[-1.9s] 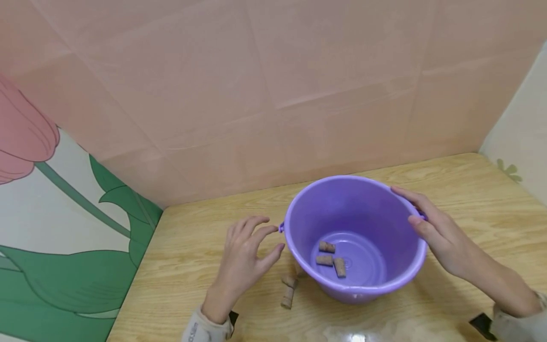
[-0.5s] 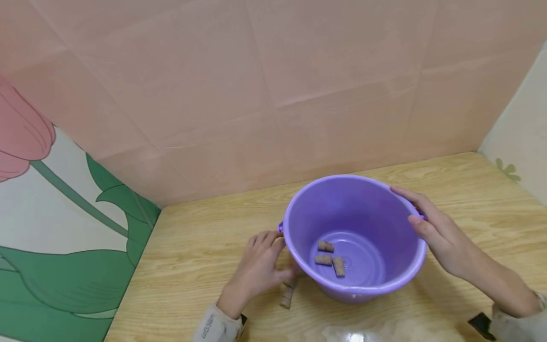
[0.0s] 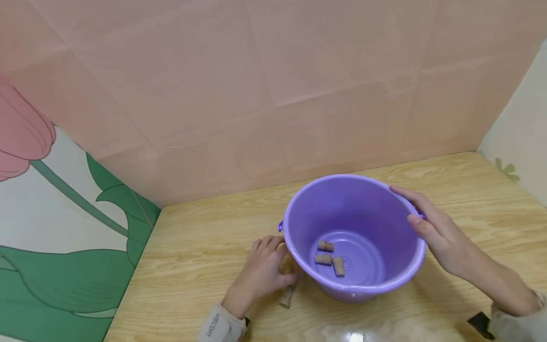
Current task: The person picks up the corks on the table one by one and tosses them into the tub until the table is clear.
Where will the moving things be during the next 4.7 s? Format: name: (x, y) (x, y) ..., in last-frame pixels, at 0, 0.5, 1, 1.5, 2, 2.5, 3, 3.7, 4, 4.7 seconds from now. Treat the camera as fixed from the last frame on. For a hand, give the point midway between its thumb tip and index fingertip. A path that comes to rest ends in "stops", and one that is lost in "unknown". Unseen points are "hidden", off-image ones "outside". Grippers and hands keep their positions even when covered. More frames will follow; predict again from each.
tan cork: hidden hidden hidden hidden (281, 258) (277, 237) (271, 221) (276, 208) (284, 209) (306, 219)
left hand: (307, 261) (309, 262) (309, 261) (307, 260) (299, 257) (287, 239) (281, 223) (286, 210) (294, 211) (315, 221)

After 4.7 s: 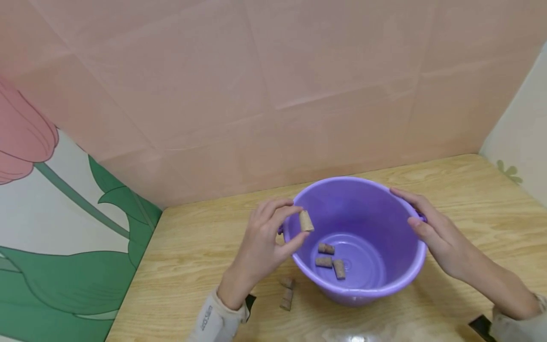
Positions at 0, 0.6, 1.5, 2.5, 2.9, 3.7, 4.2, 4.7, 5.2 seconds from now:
tan cork: (306, 221) (314, 260) stops
left hand: (315, 223) (317, 225) (309, 221) (286, 226) (282, 231) (285, 249) (290, 261) (296, 271) (301, 280)

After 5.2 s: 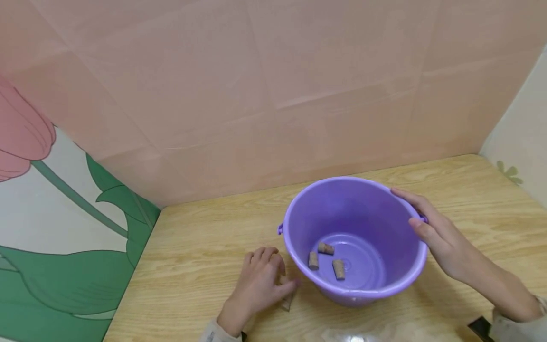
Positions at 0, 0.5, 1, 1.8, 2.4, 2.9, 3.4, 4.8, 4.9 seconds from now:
tan cork: (285, 279) (285, 280) (285, 275) (284, 267) (275, 242) (270, 228) (267, 225) (308, 232) (309, 232)
left hand: (300, 280) (300, 283) (296, 283) (296, 269) (286, 243) (281, 230) (281, 224) (324, 234) (325, 234)

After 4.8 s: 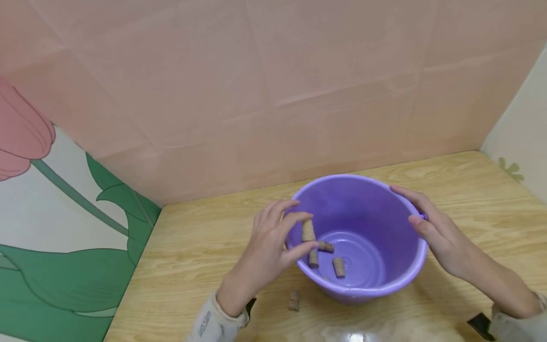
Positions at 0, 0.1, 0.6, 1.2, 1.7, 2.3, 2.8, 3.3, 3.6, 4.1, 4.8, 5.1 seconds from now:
tan cork: (308, 230) (308, 231) (319, 246) (324, 266) stops
left hand: (323, 232) (324, 232) (328, 233) (318, 226) (305, 225) (290, 228) (290, 241) (295, 253) (299, 263) (305, 276) (308, 294) (306, 300)

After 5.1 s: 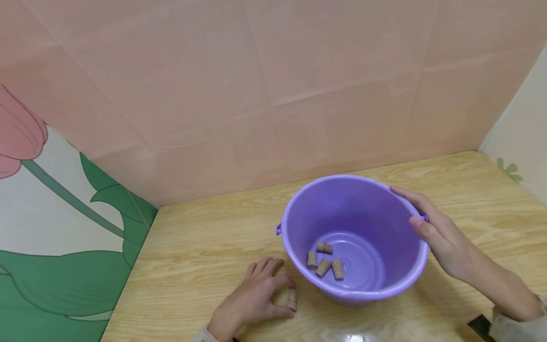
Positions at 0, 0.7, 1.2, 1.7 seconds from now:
tan cork: (291, 299) (280, 275) (268, 253) (260, 231)
left hand: (305, 303) (291, 279) (281, 257) (272, 234)

